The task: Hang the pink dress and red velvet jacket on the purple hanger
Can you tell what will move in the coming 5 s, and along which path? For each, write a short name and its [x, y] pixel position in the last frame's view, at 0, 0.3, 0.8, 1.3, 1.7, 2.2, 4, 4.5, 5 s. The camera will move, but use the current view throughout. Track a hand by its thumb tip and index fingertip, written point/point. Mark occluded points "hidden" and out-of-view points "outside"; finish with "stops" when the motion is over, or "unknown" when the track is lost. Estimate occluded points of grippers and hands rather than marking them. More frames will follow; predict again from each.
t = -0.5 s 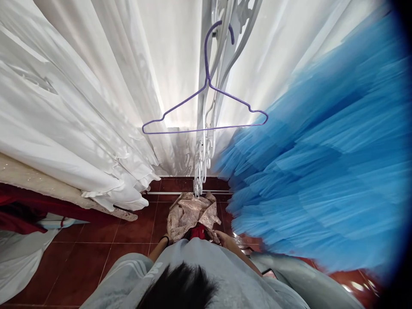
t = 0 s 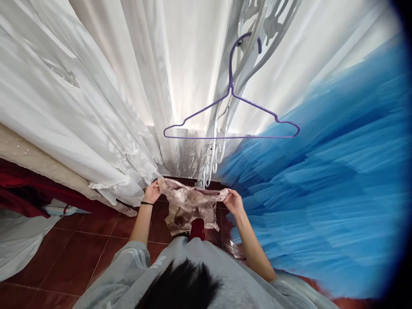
pink brocade dress: [192, 206] [192, 191] [195, 182] [208, 182] [224, 175] [221, 176] [207, 179] stops
red velvet jacket: [198, 228] [198, 228] [198, 228] [198, 228] [198, 228] [198, 228] hidden [194, 219] [209, 218]
purple hanger: [231, 105] [231, 105] [231, 105] [231, 105] [231, 104] [221, 106] stops
left hand: [160, 183]/[160, 180] [158, 150]/[152, 141] [166, 123]/[160, 114] [176, 129]/[171, 134] [170, 129]/[169, 129] [164, 127]/[163, 126] unknown
right hand: [226, 189]/[228, 191] [231, 172]/[230, 165] [242, 164]/[240, 159] [261, 170]/[261, 168] [285, 146]/[284, 142] [264, 131]/[276, 131] unknown

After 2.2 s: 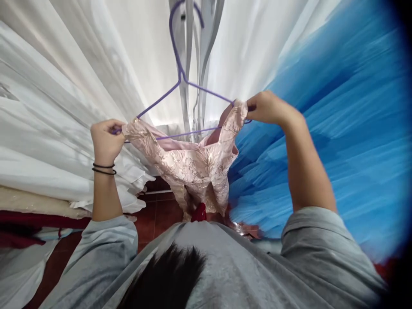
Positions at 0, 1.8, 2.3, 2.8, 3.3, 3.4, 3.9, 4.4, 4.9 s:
pink brocade dress: [196, 172] [181, 178] [181, 178] [181, 178] [181, 178] [181, 178] [181, 178] [188, 178] [188, 180]
red velvet jacket: [200, 212] hidden [188, 215] [192, 218] [188, 221] [185, 220] [168, 215] [107, 177] [134, 140]
purple hanger: [183, 96] [187, 94] [187, 94] [187, 94] [187, 94] [187, 94] [187, 94] [185, 88] [182, 90]

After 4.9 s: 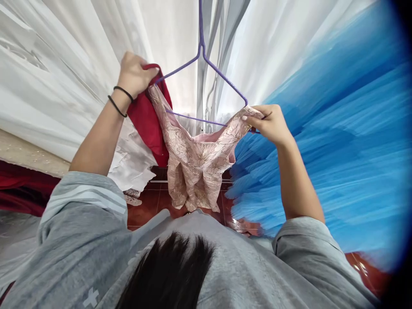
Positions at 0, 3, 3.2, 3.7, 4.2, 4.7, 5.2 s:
pink brocade dress: [200, 161] [195, 202] stops
red velvet jacket: [149, 120] [174, 133] [203, 119] [196, 123] [205, 123] [201, 120] [207, 123]
purple hanger: [202, 73] [206, 75] [206, 77] [202, 72] [205, 63] [206, 57] [206, 57]
left hand: [158, 72]/[150, 80] [168, 89]/[156, 103] [167, 89]/[156, 102] [169, 89]/[160, 105] [170, 91]/[162, 107] [185, 128]/[199, 112] [203, 100]/[203, 101]

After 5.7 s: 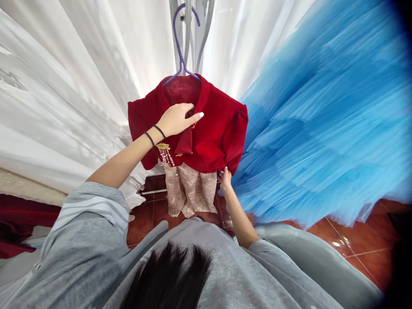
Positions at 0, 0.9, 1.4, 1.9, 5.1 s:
pink brocade dress: [190, 187] [190, 187] [190, 187] [190, 187] [186, 164]
left hand: [197, 115]/[193, 118] [164, 115]/[170, 121] [169, 124]/[168, 122] [159, 120]/[158, 118] [165, 173]/[165, 168]
right hand: [223, 162]/[220, 169] [211, 169]/[214, 174] [184, 150]/[183, 150] [173, 82]/[184, 97] unknown

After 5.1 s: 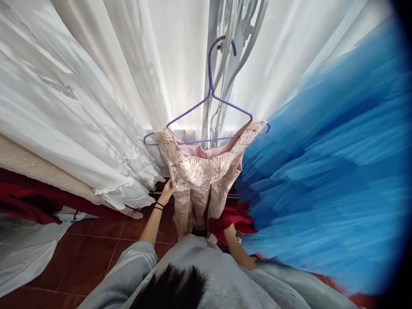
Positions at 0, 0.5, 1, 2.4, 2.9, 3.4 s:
pink brocade dress: [200, 180] [205, 183] [206, 186] hidden hidden [199, 222]
left hand: [178, 184]/[178, 178] [183, 184]/[181, 181] [133, 135]/[150, 134] unknown

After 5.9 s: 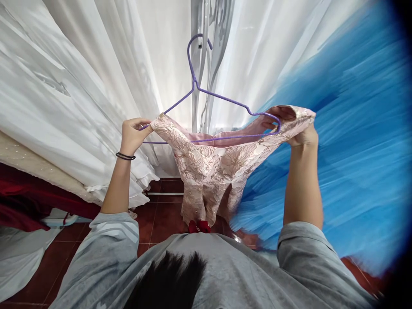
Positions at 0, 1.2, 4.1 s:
pink brocade dress: [209, 170] [195, 173] [193, 164]
red velvet jacket: [199, 227] [199, 227] [189, 211]
purple hanger: [196, 101] [193, 99] [201, 92]
left hand: [156, 126]/[153, 125] [150, 116]/[148, 116] [188, 208]/[182, 210]
right hand: [293, 113]/[276, 111] [232, 124]/[229, 127] [195, 214]/[196, 205]

